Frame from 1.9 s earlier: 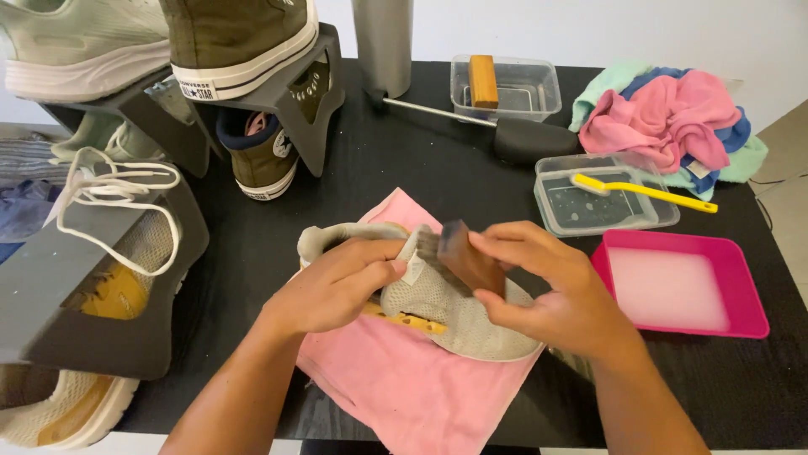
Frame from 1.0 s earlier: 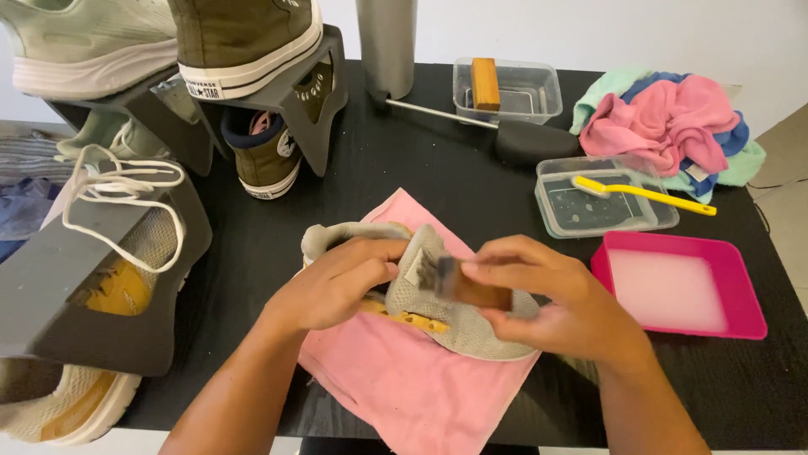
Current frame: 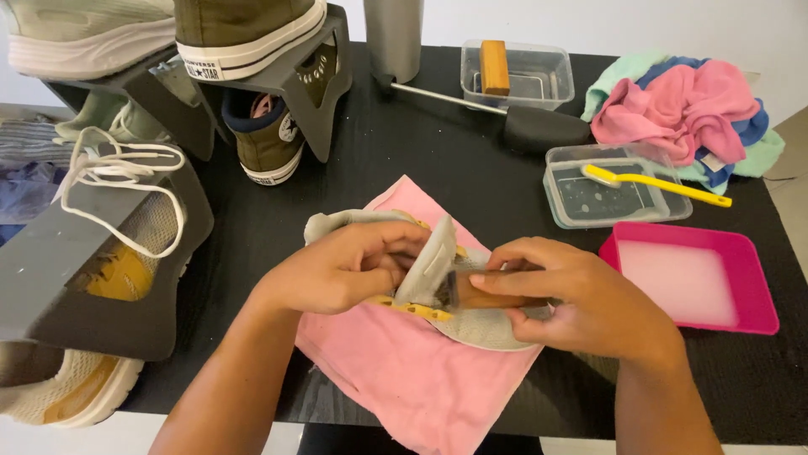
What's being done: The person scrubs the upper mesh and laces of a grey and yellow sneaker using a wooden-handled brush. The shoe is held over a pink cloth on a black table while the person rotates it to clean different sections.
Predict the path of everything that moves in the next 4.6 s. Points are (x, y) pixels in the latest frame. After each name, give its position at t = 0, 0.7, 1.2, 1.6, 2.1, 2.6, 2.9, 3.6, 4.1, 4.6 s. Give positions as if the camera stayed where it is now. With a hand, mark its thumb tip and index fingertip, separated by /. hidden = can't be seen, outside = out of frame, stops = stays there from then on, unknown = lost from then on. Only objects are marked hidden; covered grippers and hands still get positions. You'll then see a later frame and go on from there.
dark wooden scrub brush: (490, 289) (473, 291) (476, 294) (470, 284) (469, 307) (489, 220) (465, 287) (479, 242) (473, 317) (488, 224)
left hand: (387, 278)/(446, 242) (402, 294)/(453, 247) (419, 303)/(449, 246) (420, 297)/(446, 215) (423, 295)/(445, 214) (419, 301)/(447, 217) (419, 293)/(451, 218) (419, 299)/(444, 233) (420, 298)/(447, 223) (420, 314)/(447, 225)
right hand: (517, 311)/(472, 280) (497, 313)/(466, 280) (500, 314)/(469, 285) (484, 303)/(482, 265) (489, 319)/(475, 287) (487, 256)/(517, 201) (477, 318)/(493, 270) (483, 275)/(503, 232) (488, 334)/(489, 289) (488, 262)/(516, 194)

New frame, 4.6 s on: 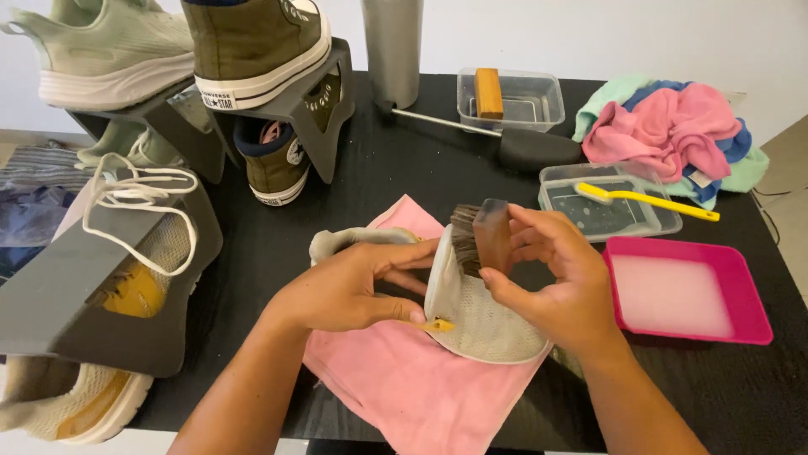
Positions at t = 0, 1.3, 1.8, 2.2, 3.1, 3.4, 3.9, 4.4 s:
grey and yellow sneaker: (437, 297) (427, 299) (420, 297) (416, 299) (421, 297) stops
dark wooden scrub brush: (486, 238) (475, 279) (482, 309) (482, 312) (492, 318) (473, 303) (493, 318) (478, 314)
left hand: (423, 323)/(447, 239) (400, 255)/(438, 243) (390, 263)/(438, 238) (397, 253)/(440, 239) (403, 277)/(445, 243) (411, 284)/(444, 246) (407, 282)/(440, 242) (403, 260)/(428, 210)
right hand: (486, 274)/(511, 210) (482, 310)/(488, 256) (508, 328)/(465, 298) (506, 332)/(461, 299) (516, 342)/(472, 309) (490, 329)/(463, 289) (516, 341)/(474, 317) (500, 327)/(470, 306)

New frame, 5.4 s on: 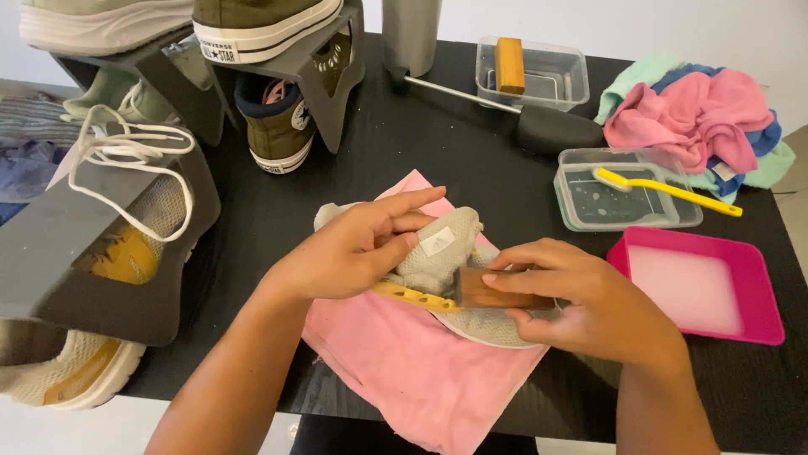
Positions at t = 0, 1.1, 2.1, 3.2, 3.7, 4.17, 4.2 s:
dark wooden scrub brush: (497, 289) (490, 276) (481, 241) (472, 225) (487, 252) (473, 235) (471, 235)
left hand: (413, 238)/(448, 190) (430, 242)/(456, 199) (416, 233)/(425, 267) (399, 230)/(407, 190) (255, 163)/(333, 149) outside outside
right hand: (516, 311)/(485, 283) (504, 300)/(476, 253) (500, 267)/(488, 226) (494, 240)/(482, 195) (511, 263)/(484, 221) (492, 255)/(483, 207) (491, 253)/(484, 203)

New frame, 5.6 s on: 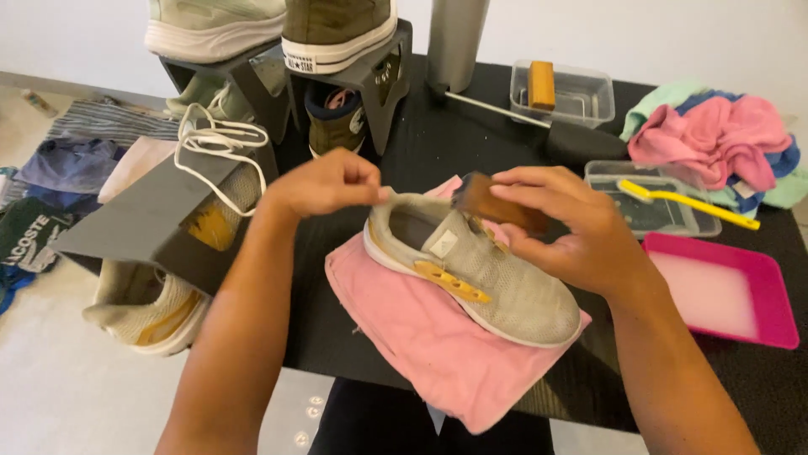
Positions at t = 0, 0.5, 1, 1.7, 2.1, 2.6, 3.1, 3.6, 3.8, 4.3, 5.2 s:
grey and yellow sneaker: (467, 268) (461, 259) (459, 257) (452, 257) (453, 260) (453, 265) (446, 272) (450, 265) (450, 268) (454, 263) (459, 276)
dark wooden scrub brush: (496, 206) (431, 192) (426, 187) (417, 203) (404, 191) (413, 177) (401, 181) (410, 179) (412, 176) (396, 186) (401, 230)
left hand: (382, 196)/(369, 205) (383, 189)/(351, 196) (380, 189)/(363, 206) (383, 186)/(357, 204) (382, 183)/(365, 208) (371, 199)/(366, 201) (379, 196)/(375, 193) (379, 195)/(391, 187) (379, 196)/(390, 188) (378, 196)/(388, 188) (375, 201)/(399, 184)
right hand: (501, 223)/(492, 191) (451, 206)/(413, 203) (443, 204)/(412, 178) (452, 218)/(419, 207) (435, 207)/(404, 185) (419, 201)/(412, 131) (405, 202)/(401, 145) (410, 199)/(413, 143) (410, 200)/(416, 145) (411, 202)/(396, 148) (433, 246)/(400, 230)

